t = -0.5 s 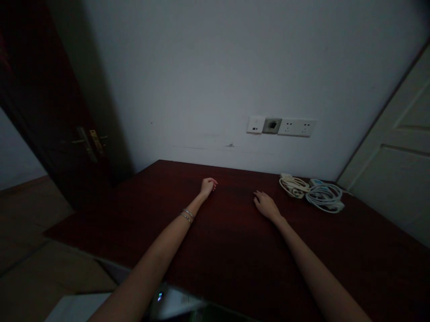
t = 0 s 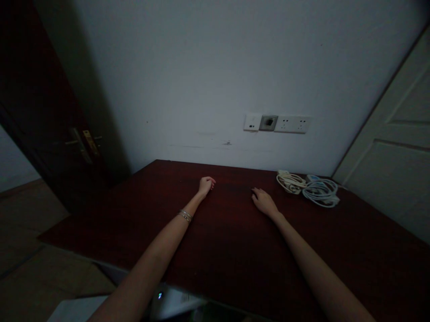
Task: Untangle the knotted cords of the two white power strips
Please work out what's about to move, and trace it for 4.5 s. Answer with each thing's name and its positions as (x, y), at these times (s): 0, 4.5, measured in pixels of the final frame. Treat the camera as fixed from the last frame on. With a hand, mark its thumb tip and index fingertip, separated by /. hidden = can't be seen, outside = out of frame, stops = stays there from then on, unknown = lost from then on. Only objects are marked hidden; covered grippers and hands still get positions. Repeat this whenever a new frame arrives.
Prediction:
white power strip with blue sockets and cord: (320, 191) (308, 188)
right hand: (253, 195)/(252, 190) (306, 188)/(308, 191)

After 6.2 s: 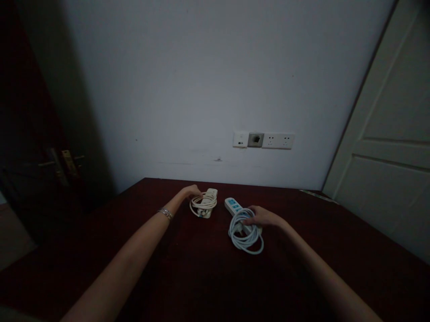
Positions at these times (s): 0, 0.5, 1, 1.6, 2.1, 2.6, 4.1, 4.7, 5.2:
cream power strip with coiled cord: (206, 203) (210, 194) stops
white power strip with blue sockets and cord: (243, 224) (244, 225) (243, 224) (242, 218) (242, 212) (244, 215) (244, 210) stops
left hand: (202, 198)/(200, 198) (232, 217)/(225, 218) (234, 235)/(225, 231) (228, 217)/(229, 217) (225, 199)/(224, 198) (218, 176)/(216, 176) (224, 200)/(229, 229) (216, 201)/(221, 210) (153, 192)/(183, 200)
right hand: (244, 222)/(243, 215) (237, 218)/(234, 213) (238, 213)/(238, 210) (241, 209)/(238, 208) (246, 211)/(244, 209) (261, 209)/(248, 205) (306, 160)/(310, 163) (299, 169)/(299, 167) (294, 169)/(294, 168)

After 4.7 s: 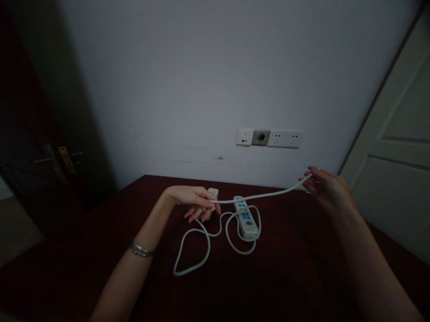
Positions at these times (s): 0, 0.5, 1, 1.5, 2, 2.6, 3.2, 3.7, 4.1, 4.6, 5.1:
left hand: (215, 208)/(220, 217) (143, 200)/(178, 207) (227, 213)/(225, 223) (237, 221)/(240, 218) (267, 227)/(270, 230) (227, 180)/(234, 189) (219, 185)/(221, 185) (217, 176)/(221, 181) (242, 218)/(244, 214) (240, 188)/(244, 197) (223, 175)/(226, 178)
right hand: (309, 173)/(309, 171) (303, 173)/(303, 171) (293, 172)/(291, 170) (275, 173)/(274, 172) (279, 167)/(279, 168) (255, 193)/(249, 181) (265, 176)/(261, 176) (267, 179)/(263, 179) (238, 202)/(241, 202) (242, 202)/(244, 204) (238, 202)/(237, 202)

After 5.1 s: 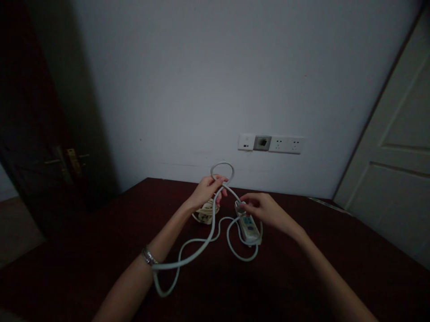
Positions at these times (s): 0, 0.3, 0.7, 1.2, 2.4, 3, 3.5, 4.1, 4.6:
left hand: (225, 178)/(228, 181) (232, 186)/(238, 191) (238, 193)/(246, 201) (235, 194)/(235, 197) (243, 208)/(251, 212) (239, 206)/(244, 192) (233, 192)/(244, 189) (236, 190)/(246, 188) (247, 200)/(255, 203)
right hand: (240, 205)/(239, 206) (237, 196)/(238, 205) (247, 193)/(248, 187) (248, 198)/(243, 191) (246, 198)/(240, 194) (246, 192)/(249, 193) (245, 188)/(247, 188) (249, 184)/(252, 186) (254, 182)/(259, 186)

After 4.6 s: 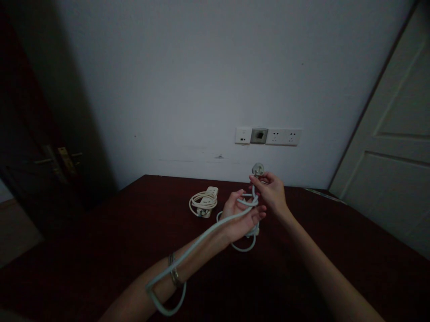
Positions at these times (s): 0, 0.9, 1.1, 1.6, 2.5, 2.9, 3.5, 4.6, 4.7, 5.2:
left hand: (244, 192)/(252, 195) (251, 205)/(260, 208) (242, 196)/(250, 199) (247, 211)/(244, 216) (250, 228)/(248, 236) (261, 240)/(258, 250) (237, 217)/(232, 225) (250, 193)/(255, 196) (252, 196)/(255, 200) (262, 209)/(260, 205)
right hand: (251, 175)/(256, 179) (262, 173)/(265, 176) (252, 182)/(248, 179) (259, 178)/(256, 173) (256, 169)/(249, 170) (264, 169)/(256, 170) (288, 173)/(287, 168) (260, 154)/(258, 150) (258, 158)/(257, 154) (257, 173)/(258, 167)

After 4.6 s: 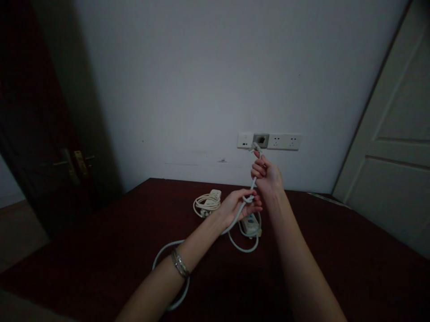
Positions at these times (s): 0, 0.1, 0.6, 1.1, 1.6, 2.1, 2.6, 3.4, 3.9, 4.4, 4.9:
white power strip with blue sockets and cord: (249, 220) (249, 220) (246, 214) (247, 216) (245, 212) stops
left hand: (253, 194)/(257, 196) (254, 196)/(258, 199) (264, 210)/(262, 206) (259, 209)/(258, 211) (251, 207)/(246, 210) (253, 200)/(257, 212) (279, 216)/(274, 229) (234, 235)/(223, 237) (200, 175)/(202, 180) (231, 168)/(234, 173) (251, 203)/(255, 210)
right hand: (261, 157)/(259, 153) (260, 161)/(259, 157) (260, 176)/(260, 170) (256, 181)/(258, 176) (257, 161)/(255, 155) (280, 148)/(275, 145) (277, 164)/(275, 158) (316, 172)/(325, 165) (362, 171)/(382, 164) (289, 141)/(287, 138) (272, 141)/(274, 144)

